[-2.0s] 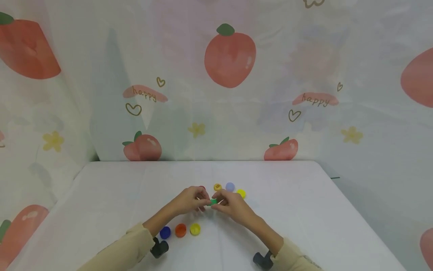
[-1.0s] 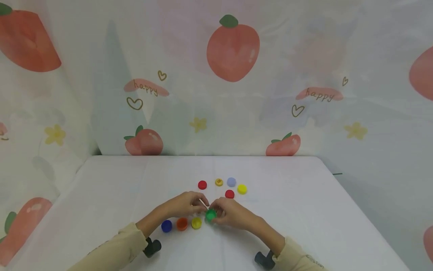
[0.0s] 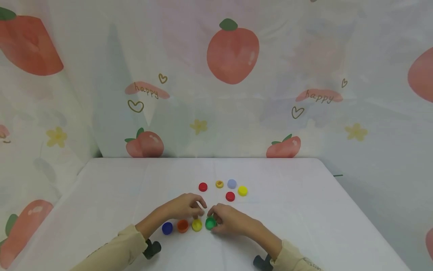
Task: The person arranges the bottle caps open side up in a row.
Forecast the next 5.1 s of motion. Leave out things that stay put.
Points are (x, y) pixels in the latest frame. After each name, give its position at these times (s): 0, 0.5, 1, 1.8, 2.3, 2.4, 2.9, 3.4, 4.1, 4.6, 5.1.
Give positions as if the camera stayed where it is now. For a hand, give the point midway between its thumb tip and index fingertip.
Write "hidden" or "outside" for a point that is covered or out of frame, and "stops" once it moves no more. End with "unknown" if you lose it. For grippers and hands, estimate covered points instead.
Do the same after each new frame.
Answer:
red bottle cap: (203, 187) (203, 187) (203, 187) (203, 187) (203, 187) (203, 186) (203, 185) (204, 186) (207, 185) (212, 191) (220, 196)
left hand: (212, 211) (208, 205) (206, 192) (207, 188) (208, 187) (209, 186) (209, 187) (209, 185) (213, 186) (217, 192) (223, 195)
right hand: (217, 223) (218, 210) (219, 192) (214, 187) (213, 187) (213, 188) (212, 188) (211, 188) (216, 186) (220, 191) (226, 198)

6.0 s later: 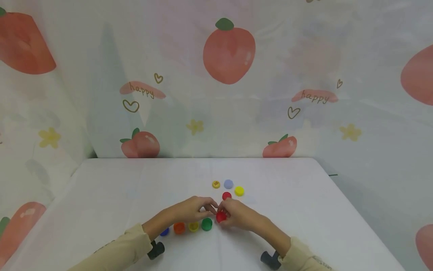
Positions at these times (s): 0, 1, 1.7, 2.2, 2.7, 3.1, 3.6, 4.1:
left hand: (224, 212) (222, 210) (222, 202) (226, 194) (228, 196) (229, 196) (229, 197) (233, 193)
right hand: (227, 218) (226, 224) (237, 199) (235, 197) (234, 198) (233, 199) (230, 197) (231, 193)

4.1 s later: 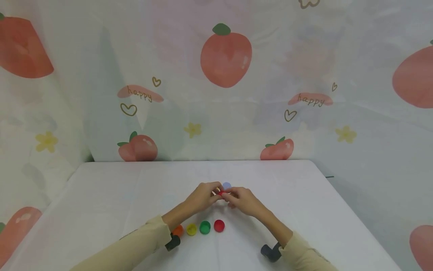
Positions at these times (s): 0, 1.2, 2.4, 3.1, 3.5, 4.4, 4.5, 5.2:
red bottle cap: (222, 193) (231, 217) (232, 223) stops
left hand: (231, 196) (229, 209) (216, 202) (215, 194) (218, 188) (218, 187) (219, 187) (221, 180)
right hand: (229, 195) (239, 217) (239, 223) (233, 193) (227, 187) (222, 186) (222, 186) (223, 183)

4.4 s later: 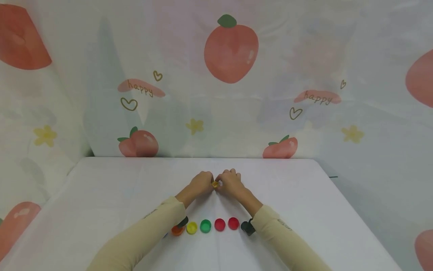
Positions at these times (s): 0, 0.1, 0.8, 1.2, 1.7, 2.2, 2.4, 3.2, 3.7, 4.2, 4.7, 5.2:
golden yellow bottle cap: (215, 184) (215, 184) (217, 180) (219, 182) (229, 189) (236, 200) (237, 206) (245, 221) stops
left hand: (220, 185) (220, 185) (222, 179) (226, 181) (234, 184) (239, 192) (239, 195) (232, 197) (229, 196) (230, 197) (231, 199) (236, 199)
right hand: (223, 185) (223, 185) (225, 182) (228, 182) (236, 189) (243, 201) (244, 206) (252, 221) (252, 223) (251, 210) (248, 193) (247, 193)

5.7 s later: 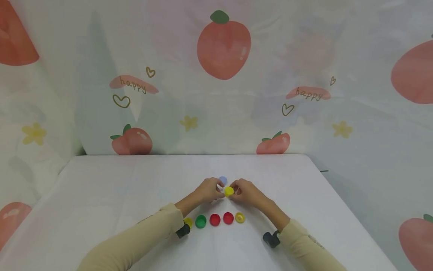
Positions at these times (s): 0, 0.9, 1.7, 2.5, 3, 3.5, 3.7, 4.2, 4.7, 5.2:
bright yellow bottle cap: (229, 191) (231, 195) (247, 203) (251, 215) stops
left hand: (232, 192) (237, 193) (238, 193) (226, 190) (225, 186) (226, 181) (227, 180) (227, 180) (231, 179) (237, 181)
right hand: (237, 192) (240, 192) (254, 203) (257, 213) (250, 194) (236, 184) (234, 181) (231, 182) (234, 182) (238, 180)

